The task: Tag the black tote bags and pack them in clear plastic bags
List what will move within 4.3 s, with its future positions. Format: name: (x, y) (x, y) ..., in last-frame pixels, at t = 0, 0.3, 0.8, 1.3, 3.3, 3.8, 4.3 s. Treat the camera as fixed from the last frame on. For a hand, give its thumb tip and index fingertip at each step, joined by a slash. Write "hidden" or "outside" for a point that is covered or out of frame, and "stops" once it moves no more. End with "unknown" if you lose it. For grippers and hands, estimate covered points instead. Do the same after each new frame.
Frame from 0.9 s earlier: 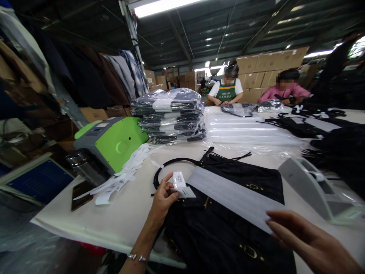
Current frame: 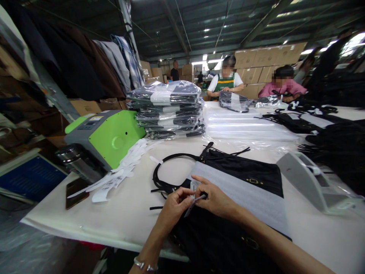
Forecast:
black tote bag with white paper band: (231, 204) (231, 204) (231, 204) (234, 204) (223, 195) (219, 192) (221, 189)
white hang tag with clear sleeve: (192, 198) (197, 197) (211, 211) (203, 209) (253, 204) stops
left hand: (194, 198)/(195, 195) (193, 210)/(190, 187) (203, 219)/(208, 201) (187, 194)/(183, 197) (187, 173)/(185, 175) (183, 183)/(178, 179) (189, 153)/(187, 158)
right hand: (197, 202)/(197, 201) (208, 193)/(206, 197) (234, 216)/(224, 212) unknown

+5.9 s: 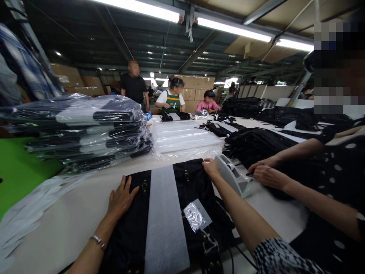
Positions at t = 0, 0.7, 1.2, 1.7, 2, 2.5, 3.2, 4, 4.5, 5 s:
black tote bag with white paper band: (167, 217) (168, 216) (168, 216) (168, 218) (169, 219) (168, 213) (171, 207) stops
left hand: (135, 186)/(130, 177) (136, 186)/(129, 177) (137, 186)/(129, 177) (137, 186)/(130, 177) (137, 186)/(130, 177) (151, 173)/(145, 166) (140, 178)/(145, 173) (134, 171)/(131, 166) (136, 217)/(131, 201) (131, 213)/(130, 199)
right hand: (203, 163)/(204, 162) (214, 209)/(218, 213) (225, 208)/(225, 212) (216, 198)/(215, 192) (218, 204)/(218, 204) (185, 164)/(188, 158) (188, 167)/(190, 163) (190, 166)/(193, 160) (190, 165)/(190, 161) (193, 156)/(192, 154)

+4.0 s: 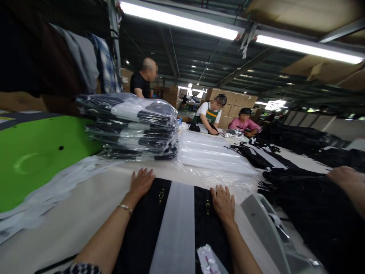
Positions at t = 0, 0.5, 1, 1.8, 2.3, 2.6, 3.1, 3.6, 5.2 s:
left hand: (153, 176)/(151, 169) (142, 234)/(142, 210) (140, 230)/(142, 210) (156, 189)/(155, 179) (188, 163)/(191, 155) (192, 166)/(190, 163) stops
right hand: (212, 192)/(216, 186) (213, 191)/(214, 186) (220, 183)/(218, 179) (210, 183)/(212, 175) (207, 190)/(209, 184) (206, 189)/(209, 184) (206, 189)/(208, 185) (207, 190)/(207, 186) (213, 189)/(217, 182)

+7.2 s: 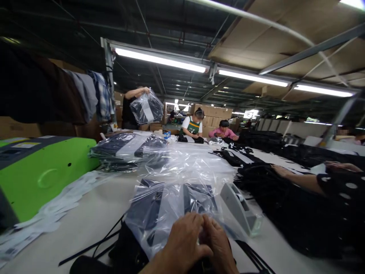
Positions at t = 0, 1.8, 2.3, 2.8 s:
clear plastic bag: (185, 194) (156, 227) (177, 150) (179, 150)
right hand: (203, 215)/(203, 229) (242, 248)/(235, 242) unknown

